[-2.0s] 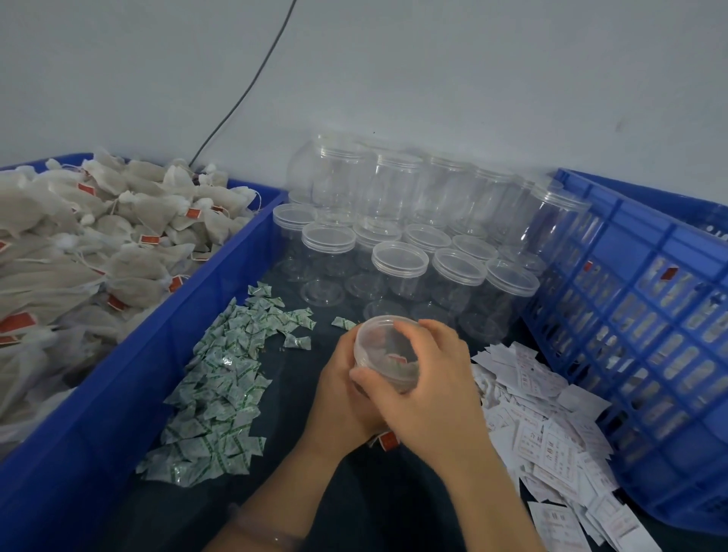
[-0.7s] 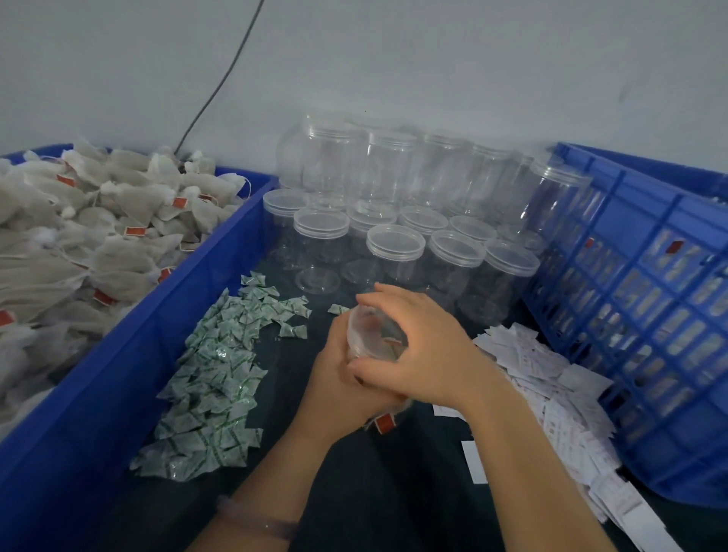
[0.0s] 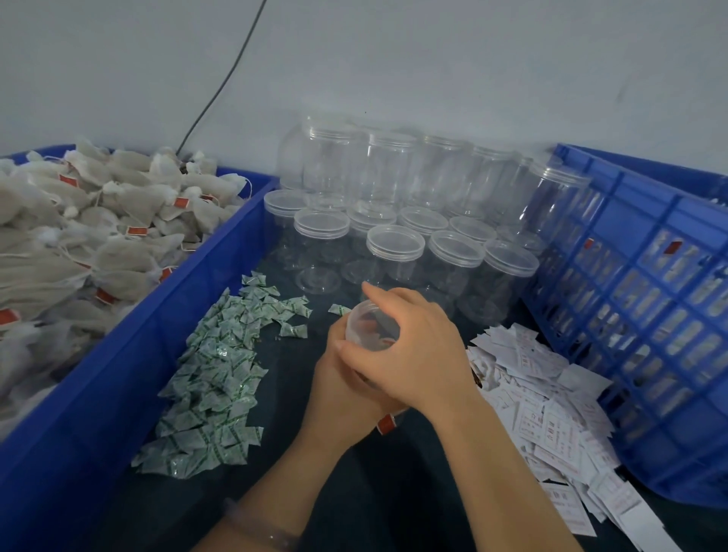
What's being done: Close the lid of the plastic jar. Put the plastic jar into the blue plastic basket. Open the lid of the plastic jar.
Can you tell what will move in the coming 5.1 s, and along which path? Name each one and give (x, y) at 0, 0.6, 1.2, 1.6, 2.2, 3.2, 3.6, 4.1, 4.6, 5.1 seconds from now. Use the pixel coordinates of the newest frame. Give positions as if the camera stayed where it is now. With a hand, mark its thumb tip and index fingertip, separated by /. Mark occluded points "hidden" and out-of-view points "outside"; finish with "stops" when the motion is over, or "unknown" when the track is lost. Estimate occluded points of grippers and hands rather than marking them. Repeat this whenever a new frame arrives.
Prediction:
clear plastic jar: (380, 370) (377, 368) (405, 370) (713, 148) outside hidden hidden hidden hidden hidden
clear round jar lid: (382, 331) (382, 329) (409, 341) outside outside hidden hidden hidden hidden hidden
clear plastic jar: (391, 270) (391, 270) (391, 270) (391, 270) (391, 270) (391, 270) (391, 270) (393, 275) (392, 278) (378, 346)
clear round jar lid: (395, 241) (395, 241) (395, 241) (395, 241) (395, 241) (395, 241) (395, 241) (399, 239) (395, 247) (383, 299)
left hand: (428, 369)/(383, 313) (417, 380)/(380, 320) (457, 387)/(424, 322) outside/(674, 80) outside (609, 265)/(598, 234) (402, 261)/(393, 228) (402, 267)/(389, 249) (408, 276)/(388, 256) (385, 312)/(360, 272)
right hand: (338, 342)/(356, 278) (335, 331)/(362, 289) (352, 370)/(400, 304) (671, 105)/outside outside outside (458, 274)/(461, 250) (403, 277)/(403, 252) (382, 289)/(398, 250) (362, 322)/(396, 300)

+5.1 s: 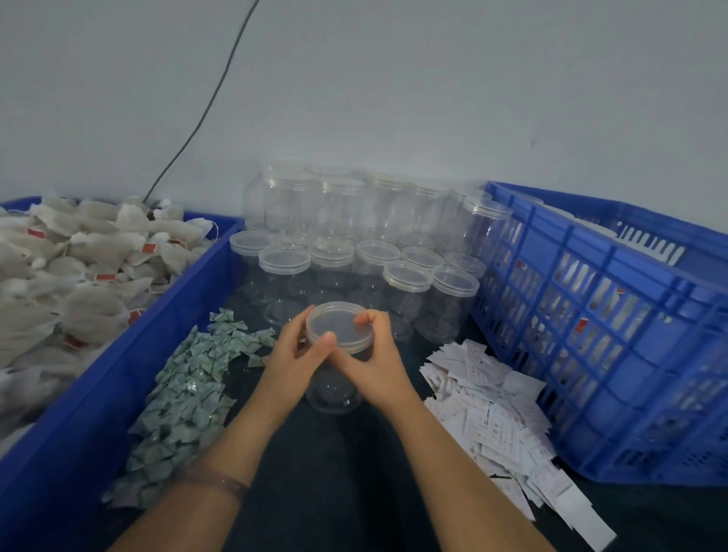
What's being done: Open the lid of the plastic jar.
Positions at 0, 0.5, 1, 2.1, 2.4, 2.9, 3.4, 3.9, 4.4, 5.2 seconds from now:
clear plastic jar: (337, 369) (332, 386) (335, 393) stops
clear round jar lid: (339, 326) (328, 340) (328, 348) (335, 351) stops
left hand: (341, 337)/(319, 303) (335, 385)/(338, 378) (356, 413)/(341, 359) (370, 418)/(340, 355) (357, 406)/(343, 369) unknown
right hand: (320, 348)/(351, 326) (272, 349)/(319, 311) (290, 361)/(298, 326) (295, 347)/(310, 315) (288, 360)/(299, 329) (295, 353)/(316, 326) (296, 354)/(312, 328) (294, 351)/(323, 321) (281, 363)/(332, 313) (294, 367)/(321, 318)

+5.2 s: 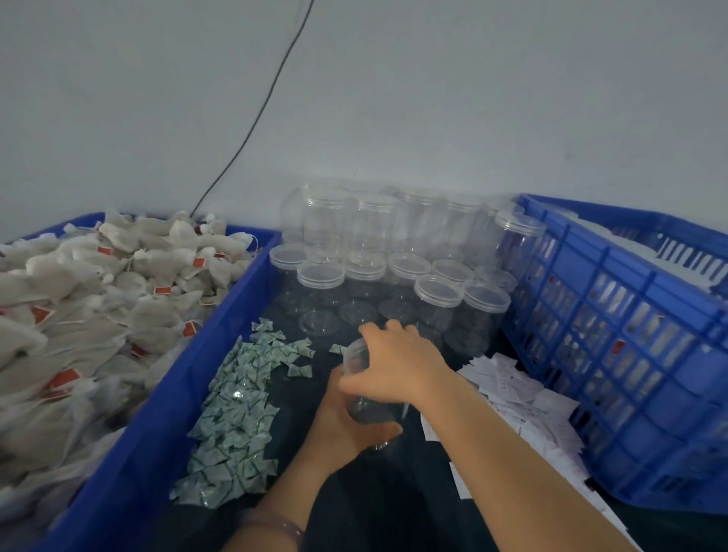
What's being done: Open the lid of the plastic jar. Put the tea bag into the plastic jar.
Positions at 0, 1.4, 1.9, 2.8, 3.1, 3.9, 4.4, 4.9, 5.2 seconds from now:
clear plastic jar: (374, 406) (317, 408) (296, 380) (307, 378) (295, 383) (291, 384) (291, 384) (287, 390) (287, 382)
clear round jar lid: (373, 362) hidden (353, 381) stops
white tea bag with red tag: hidden hidden hidden (166, 344) (195, 289) (295, 406) (294, 406) (290, 409) hidden
white tea bag with red tag: hidden hidden hidden hidden hidden hidden (190, 315) (287, 348) (292, 376)
left hand: (398, 431)/(369, 371) (318, 436)/(250, 329) (184, 338)/(169, 342) (182, 328)/(175, 331) (210, 256)/(224, 269) (193, 340)/(194, 341) (191, 303)/(178, 307) (284, 347)/(290, 317) (206, 308)/(220, 309)
right hand: (336, 381)/(359, 333) (341, 377)/(330, 354) (262, 408)/(307, 338) (274, 411)/(320, 339) (262, 416)/(313, 336) (256, 424)/(310, 336) (255, 426)/(308, 337) (245, 428)/(302, 336) (252, 428)/(304, 337)

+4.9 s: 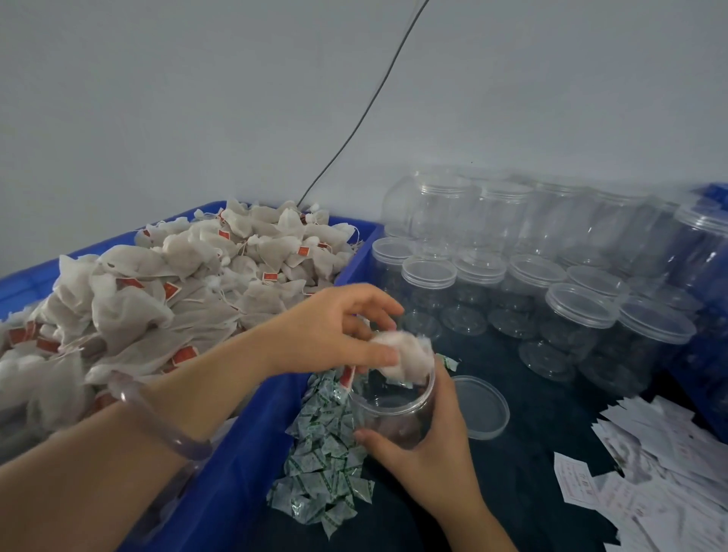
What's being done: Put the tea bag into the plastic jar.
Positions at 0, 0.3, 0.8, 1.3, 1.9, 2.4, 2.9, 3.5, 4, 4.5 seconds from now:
white tea bag with red tag: (403, 356) (403, 389) (400, 390) (399, 391) (396, 392) hidden hidden hidden hidden hidden
white tea bag with red tag: hidden hidden hidden hidden (360, 323) (381, 395) (381, 395) (379, 396) hidden hidden
white tea bag with red tag: hidden hidden hidden hidden hidden hidden hidden (309, 292) (382, 387) (383, 382)
left hand: (399, 355)/(407, 319) (311, 298)/(325, 301) (251, 370)/(263, 374) (264, 358)/(272, 369) (373, 305)/(364, 296) (279, 328)/(285, 323) (273, 346)/(270, 349) (283, 212)/(285, 216) (394, 376)/(395, 363) (281, 332)/(277, 334)

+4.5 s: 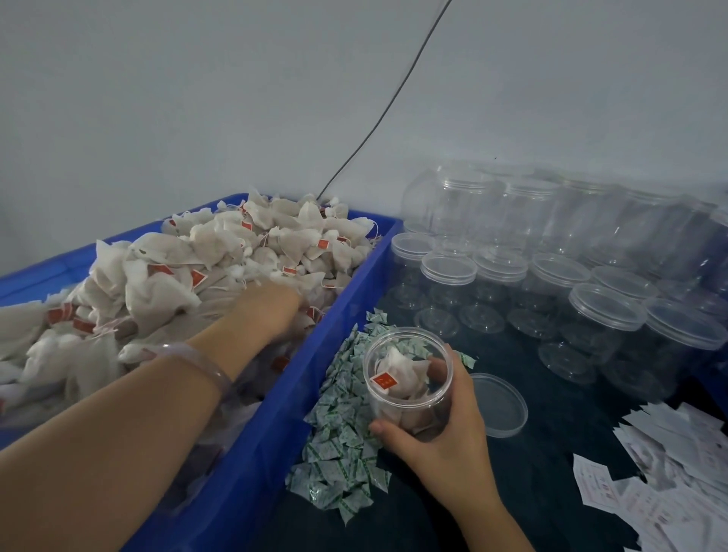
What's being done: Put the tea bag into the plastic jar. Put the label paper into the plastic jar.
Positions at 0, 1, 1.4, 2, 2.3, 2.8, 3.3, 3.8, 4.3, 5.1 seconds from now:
clear plastic jar: (408, 392) (420, 386) (423, 385) (485, 410) (479, 457) (485, 454) (497, 450) (507, 443) (506, 450) (506, 451)
white tea bag with red tag: hidden (415, 369) (424, 386) (473, 374) (465, 423) (470, 421) (483, 416) (496, 412) (494, 419) (496, 418)
white printed label paper: (595, 483) (595, 483) (595, 483) (595, 483) (595, 483) (595, 483) (595, 483) (595, 483) (581, 450) (551, 384)
left hand: (301, 322)/(296, 325) (418, 329)/(434, 333) (440, 363)/(451, 367) (393, 338)/(406, 321) (401, 370)/(392, 370) (439, 328)/(456, 315) (477, 369)/(492, 352) (453, 378)/(518, 405) (456, 381)/(515, 412) (457, 376)/(508, 412)
right hand: (367, 437)/(428, 342) (376, 421)/(441, 338) (376, 421)/(442, 336) (452, 420)/(505, 351) (450, 489)/(490, 407) (451, 488)/(492, 406) (452, 470)/(505, 394) (592, 440)/(593, 405) (580, 463)/(570, 424) (544, 347)/(556, 355)

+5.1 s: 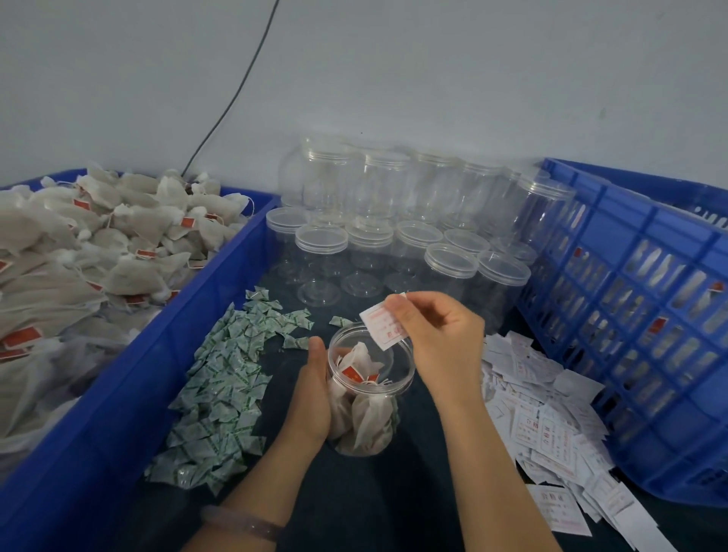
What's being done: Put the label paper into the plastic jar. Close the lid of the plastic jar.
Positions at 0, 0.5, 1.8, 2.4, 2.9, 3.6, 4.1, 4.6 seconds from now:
clear round jar lid: hidden hidden (396, 326) (366, 345) (363, 349) stops
white printed label paper: (384, 323) (375, 347) (348, 398) (347, 399) (350, 406) (353, 411) stops
left hand: (321, 334)/(370, 359) (326, 337)/(376, 351) (323, 336)/(368, 356) (317, 332)/(365, 343) (323, 342)/(354, 346) (333, 352)/(354, 358) (333, 350)/(353, 358) (345, 367)/(356, 366)
right hand: (384, 295)/(392, 300) (375, 325)/(388, 352) (396, 325)/(403, 321) (334, 388)/(378, 353) (320, 370)/(315, 321) (314, 390)/(310, 340) (317, 368)/(312, 338) (313, 363)/(320, 331)

